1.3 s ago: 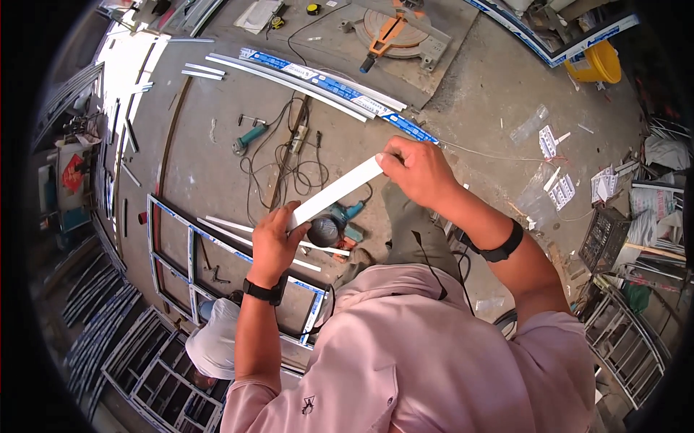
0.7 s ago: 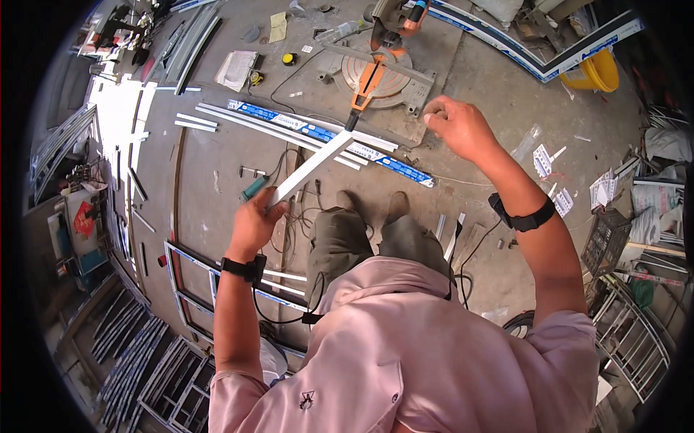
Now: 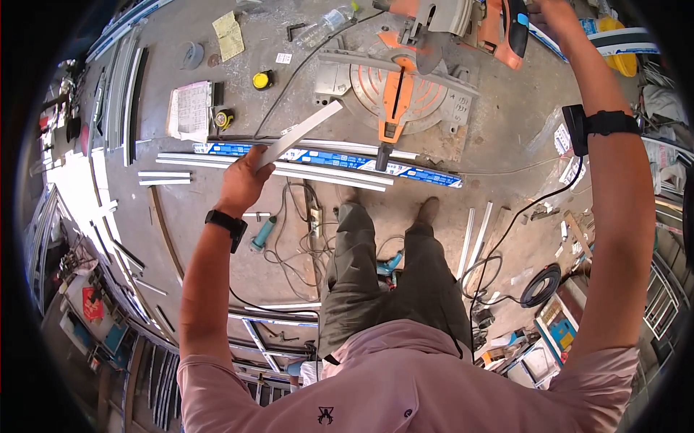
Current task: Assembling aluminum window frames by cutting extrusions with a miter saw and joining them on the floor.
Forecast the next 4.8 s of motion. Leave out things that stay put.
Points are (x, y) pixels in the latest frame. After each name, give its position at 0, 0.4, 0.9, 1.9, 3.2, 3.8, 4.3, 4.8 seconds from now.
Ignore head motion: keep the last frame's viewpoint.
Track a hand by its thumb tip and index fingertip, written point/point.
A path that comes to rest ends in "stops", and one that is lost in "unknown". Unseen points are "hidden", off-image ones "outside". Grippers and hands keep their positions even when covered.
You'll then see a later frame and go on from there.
short white aluminum strip: (297, 133) (316, 77) (343, 67) (357, 65) (345, 67) stops
miter saw head with gray guard and orange handle: (466, 24) (462, 56) (460, 69) (456, 102) (452, 113) stops
left hand: (278, 167)/(271, 150) (308, 95)/(308, 80) (320, 74)/(308, 60) (331, 60)/(316, 60) (329, 61)/(311, 64) stops

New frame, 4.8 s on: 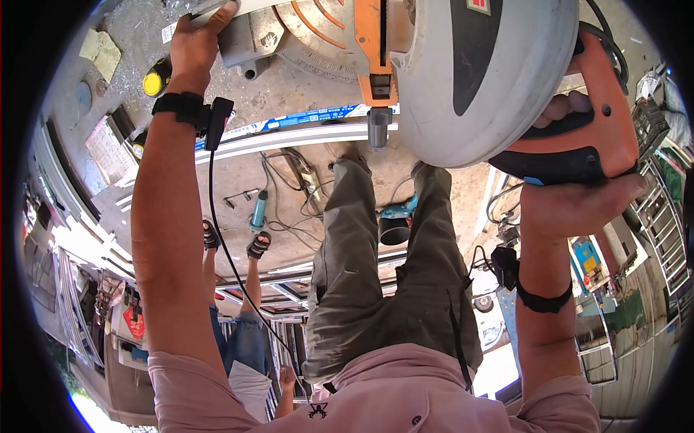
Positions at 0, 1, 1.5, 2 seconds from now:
short white aluminum strip: (273, 2) outside outside outside
miter saw head with gray guard and orange handle: (514, 87) (523, 80) (511, 80) (499, 76)
right hand: (651, 201)/(584, 95) (668, 190)/(596, 93) (649, 193)/(579, 99) (631, 197)/(565, 101)

